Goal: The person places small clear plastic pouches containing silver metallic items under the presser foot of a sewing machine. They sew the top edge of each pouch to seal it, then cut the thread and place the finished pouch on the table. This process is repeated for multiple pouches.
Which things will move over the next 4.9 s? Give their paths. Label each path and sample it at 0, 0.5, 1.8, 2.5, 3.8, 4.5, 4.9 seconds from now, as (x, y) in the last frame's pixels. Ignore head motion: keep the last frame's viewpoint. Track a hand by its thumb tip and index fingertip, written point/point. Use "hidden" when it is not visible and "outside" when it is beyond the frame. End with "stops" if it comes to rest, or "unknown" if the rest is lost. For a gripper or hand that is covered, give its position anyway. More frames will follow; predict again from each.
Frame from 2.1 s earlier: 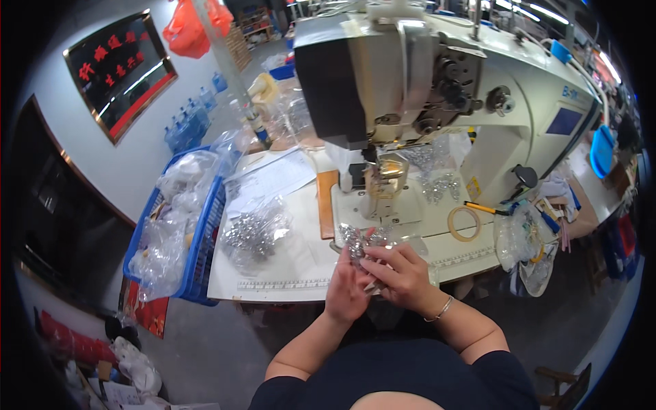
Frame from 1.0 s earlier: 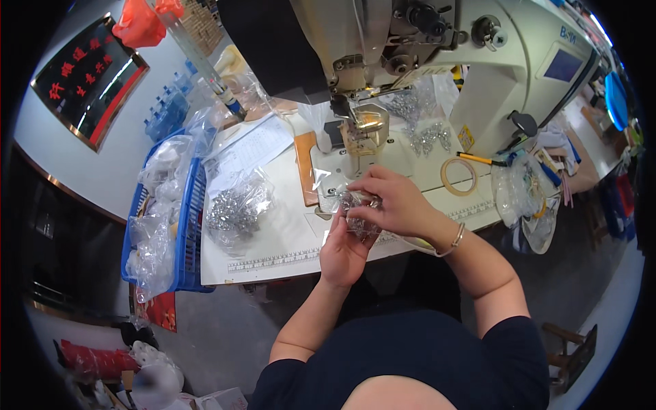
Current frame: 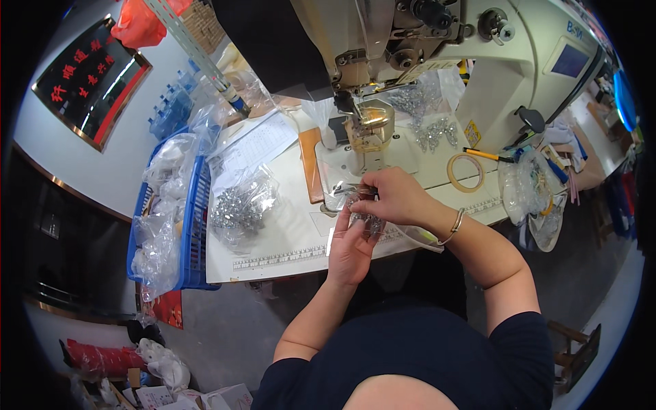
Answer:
clear plastic piece with silver rhinestones: (364, 215) (361, 219) (373, 248) (376, 234) (360, 135) (359, 128) (358, 128)
thread snips: (362, 191) (401, 197) (392, 208) (406, 205) (399, 114) (394, 105) (395, 105)
left hand: (358, 222)/(355, 198) (356, 227)/(349, 205) (361, 248)/(369, 213) (363, 238)/(378, 206) (351, 132)/(344, 120) (344, 120)/(341, 106) (339, 119)/(341, 107)
right hand: (357, 211)/(368, 198) (395, 223)/(389, 208) (379, 235)/(360, 215) (381, 218)/(385, 209) (378, 119)/(386, 126) (375, 110)/(386, 123) (375, 110)/(387, 123)

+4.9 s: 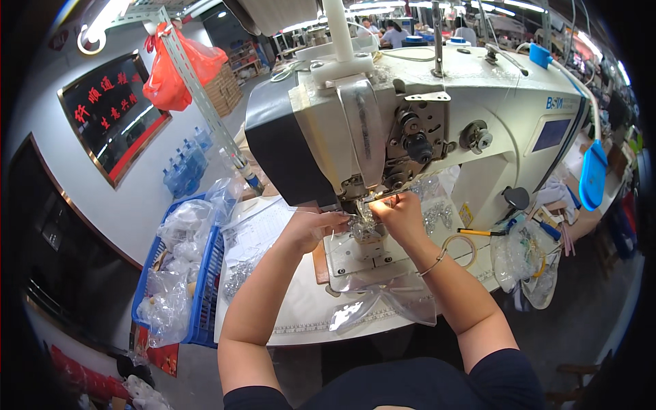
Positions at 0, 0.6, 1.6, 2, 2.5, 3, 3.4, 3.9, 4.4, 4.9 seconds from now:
clear plastic piece with silver rhinestones: (361, 222) (361, 222) (369, 301) (371, 304) (378, 310) (378, 313) (376, 314) (376, 315) (377, 316) (246, 328)
thread snips: (394, 201) (394, 199) (386, 296) (390, 299) (395, 308) (385, 309) (384, 309) (386, 310) (382, 313) (435, 288)
left hand: (345, 215)/(347, 202) (343, 212)/(346, 198) (361, 306)/(351, 290) (368, 315)/(355, 293) (375, 328)/(385, 327) (378, 330)/(385, 330) (378, 329)/(382, 331) (375, 331)/(383, 330) (377, 333)/(382, 334) (243, 308)/(237, 303)
right hand: (376, 205)/(386, 217) (374, 202)/(380, 213) (392, 303)/(389, 289) (395, 303)/(397, 294) (404, 317)/(402, 307) (400, 319)/(394, 309) (398, 319)/(390, 309) (397, 318)/(394, 308) (399, 323)/(390, 312) (433, 290)/(431, 277)

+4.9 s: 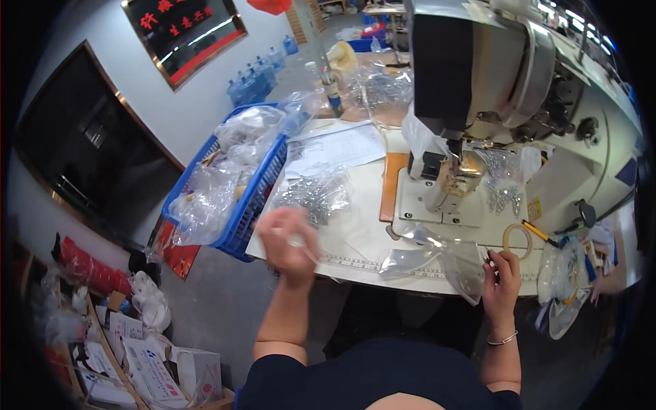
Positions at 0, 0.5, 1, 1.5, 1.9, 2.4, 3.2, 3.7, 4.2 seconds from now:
clear plastic piece with silver rhinestones: (299, 244) (289, 185) hidden hidden hidden hidden hidden hidden hidden
thread snips: (492, 265) (507, 265) (501, 264) (490, 258) (477, 246) (477, 250) (478, 245) (466, 243) (490, 200)
clear plastic piece: hidden hidden hidden hidden hidden hidden (438, 256) (409, 316) (422, 293)
stack of clear plastic pieces: (436, 253) (436, 253) (436, 253) (436, 253) (450, 250) (456, 253) (457, 254) (445, 254) (431, 238)
left hand: (302, 221)/(301, 212) (301, 183)/(284, 177) (320, 190)/(308, 171) (318, 194)/(302, 167) (433, 249)/(440, 228) (434, 248)/(437, 241) (426, 265)/(433, 262) (381, 281)/(391, 282) (409, 272)/(411, 257)
right hand: (488, 267)/(493, 253) (504, 266)/(509, 255) (501, 266)/(506, 255) (487, 259)/(489, 247) (466, 255)/(473, 240) (468, 254)/(474, 235) (470, 248)/(468, 242) (459, 254)/(459, 240) (490, 207)/(495, 198)

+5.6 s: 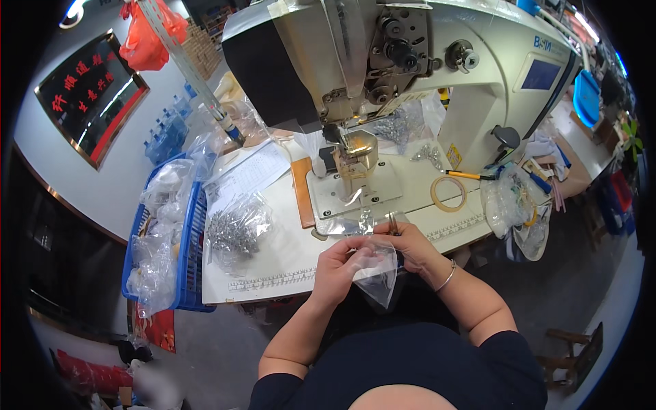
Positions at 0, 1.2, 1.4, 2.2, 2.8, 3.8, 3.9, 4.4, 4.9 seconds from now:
thread snips: (394, 227) (395, 232) (395, 232) (395, 234) (394, 232) (389, 241) (391, 233) (395, 234) (396, 236)
silver rhinestone ornament: (366, 223) (361, 237) (361, 238) (361, 236) (358, 240) (364, 250) (364, 247) (364, 252) (363, 255)
left hand: (367, 252)/(370, 241) (355, 248)/(354, 247) (356, 248)/(354, 247) (358, 247)/(354, 247) (359, 247)/(342, 228) (357, 254)/(358, 247) stops
right hand: (375, 238)/(372, 232) (375, 244)/(376, 234) (375, 244)/(375, 232) (377, 244)/(378, 234) (378, 244)/(378, 235) (367, 255)/(371, 250) (369, 246)/(371, 237) (372, 248)/(368, 238) (371, 243)/(371, 238)

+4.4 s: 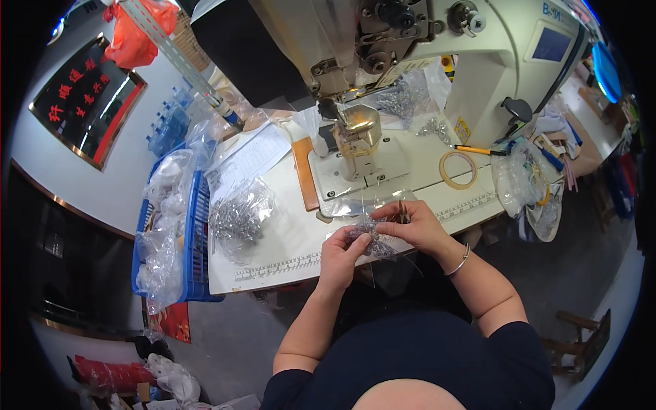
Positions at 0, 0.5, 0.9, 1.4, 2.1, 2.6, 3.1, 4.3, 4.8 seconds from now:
thread snips: (403, 214) (404, 217) (404, 221) (404, 214) (407, 248) (404, 240) (413, 214) (395, 225) (400, 177)
clear plastic piece: (379, 250) (379, 253) (379, 254) (383, 251) (366, 254) (360, 251) (359, 234) (375, 250) (360, 204)
silver rhinestone ornament: (370, 235) (371, 239) (371, 241) (375, 240) (354, 253) (349, 250) (351, 225) (367, 237) (361, 195)
left hand: (367, 235)/(367, 228) (366, 238)/(367, 230) (371, 242)/(367, 233) (369, 241)/(367, 233) (335, 258)/(346, 266) (338, 262)/(343, 270) (340, 230)/(337, 217) (369, 247)/(365, 227) (351, 194)/(361, 171)
right hand: (379, 230)/(375, 219) (378, 224)/(378, 219) (376, 229)/(376, 221) (376, 230)/(376, 219) (404, 217)/(376, 253) (394, 236)/(372, 252) (394, 216)/(388, 208) (376, 239)/(381, 227) (375, 184)/(384, 181)

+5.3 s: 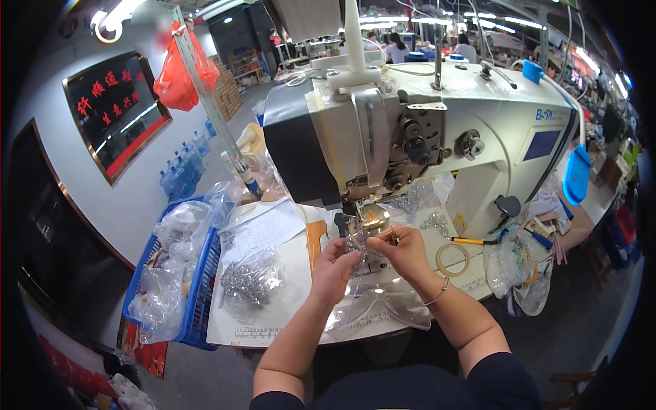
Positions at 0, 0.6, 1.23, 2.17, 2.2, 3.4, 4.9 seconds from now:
thread snips: (393, 239) (387, 215) (390, 216) (392, 215) (392, 214) (423, 222) (382, 313)
clear plastic piece: (361, 249) (356, 227) (358, 226) (356, 229) (356, 229) (361, 256) (367, 322)
silver rhinestone ornament: (361, 243) (360, 225) (362, 225) (362, 228) (362, 228) (361, 253) (367, 314)
left hand: (351, 254)/(351, 240) (348, 218)/(351, 213) (349, 221)/(354, 214) (347, 220)/(350, 212) (347, 220)/(350, 212) (353, 265)/(350, 242) (357, 330)/(374, 328)
right hand: (370, 241)/(377, 245) (371, 214)/(384, 221) (375, 216)/(382, 219) (374, 214)/(379, 217) (374, 214)/(379, 217) (407, 227)/(422, 205) (400, 323)/(391, 310)

